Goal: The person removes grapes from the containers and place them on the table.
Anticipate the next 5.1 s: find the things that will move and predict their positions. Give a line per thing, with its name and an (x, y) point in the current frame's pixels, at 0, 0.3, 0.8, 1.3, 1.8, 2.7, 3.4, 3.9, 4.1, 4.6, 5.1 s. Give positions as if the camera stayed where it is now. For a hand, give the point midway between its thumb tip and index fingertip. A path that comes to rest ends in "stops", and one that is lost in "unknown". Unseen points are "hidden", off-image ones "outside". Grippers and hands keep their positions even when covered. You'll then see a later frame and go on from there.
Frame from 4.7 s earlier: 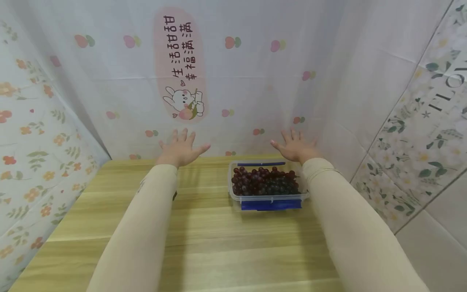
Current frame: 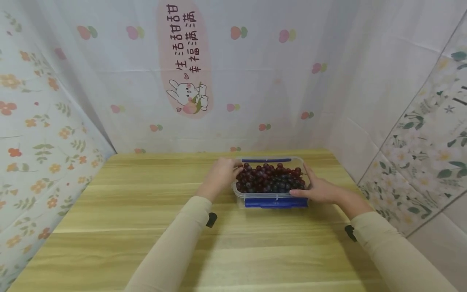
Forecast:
small red grape bunch: (247, 179) (247, 179) (247, 179) (251, 184) hidden hidden (253, 185) (249, 177) (248, 173) (245, 164) (240, 153)
left hand: (246, 168) (248, 169) (259, 178) (252, 181) (254, 177) (259, 179) (261, 178) (259, 163) (257, 158) (254, 147) (246, 134)

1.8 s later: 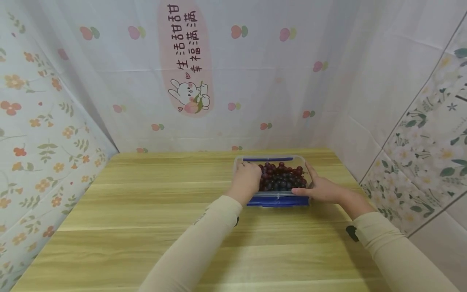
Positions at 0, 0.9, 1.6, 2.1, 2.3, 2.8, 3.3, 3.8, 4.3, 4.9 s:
small red grape bunch: hidden hidden (254, 184) (250, 176) (249, 172) (246, 163) (241, 152) (230, 148) (223, 152) (219, 168)
left hand: (256, 176) (261, 178) (262, 177) (260, 162) (258, 157) (255, 146) (247, 133) (237, 128) (229, 133) (224, 150)

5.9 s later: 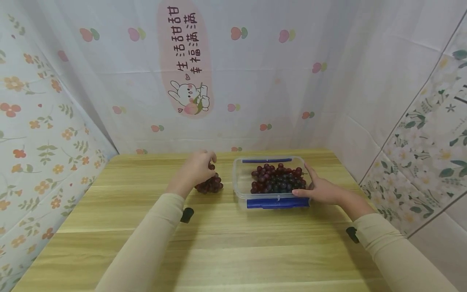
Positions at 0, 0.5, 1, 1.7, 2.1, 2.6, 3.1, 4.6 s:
small red grape bunch: (210, 182) (211, 188) (216, 194) (214, 195) (206, 195) (200, 190) stops
left hand: (218, 169) (219, 173) (229, 178) (226, 180) (215, 178) (220, 172) (245, 165) (290, 184)

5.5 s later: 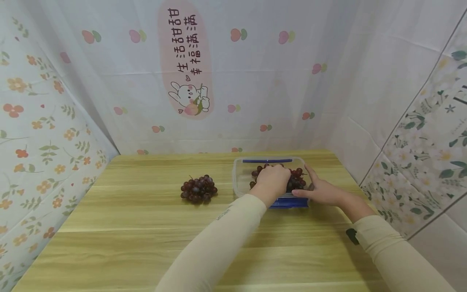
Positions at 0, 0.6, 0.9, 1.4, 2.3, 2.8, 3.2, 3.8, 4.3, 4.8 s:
dark purple grape bunch: (292, 184) (291, 182) (289, 181) (286, 176) (285, 167) (282, 159) (277, 151) (265, 150) (253, 154) (238, 160)
left hand: (288, 184) (288, 178) (288, 171) (285, 164) (288, 149) (282, 144) (277, 135) (262, 136) (247, 142) (229, 150)

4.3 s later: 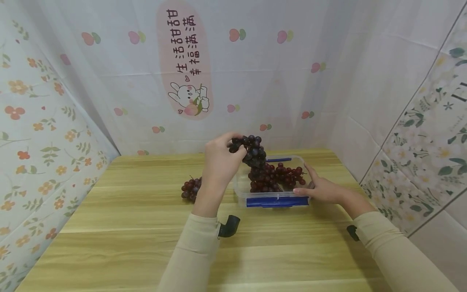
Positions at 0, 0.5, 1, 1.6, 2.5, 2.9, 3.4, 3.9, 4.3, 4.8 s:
dark purple grape bunch: (252, 153) (239, 160) (208, 155) (171, 159) (154, 177) (153, 175) (147, 176) (147, 184) stops
left hand: (246, 142) (228, 149) (194, 148) (153, 155) (138, 173) (136, 171) (128, 172) (127, 179) (135, 181) (141, 185)

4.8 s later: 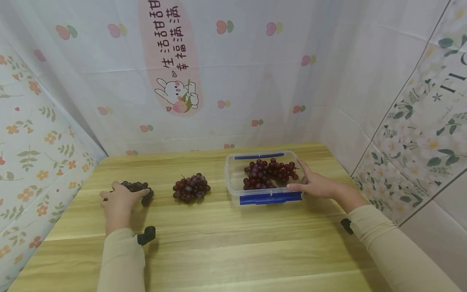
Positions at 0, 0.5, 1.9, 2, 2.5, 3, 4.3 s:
left hand: (130, 186) (123, 190) (128, 161) (134, 157) (176, 142) (217, 149) (266, 175)

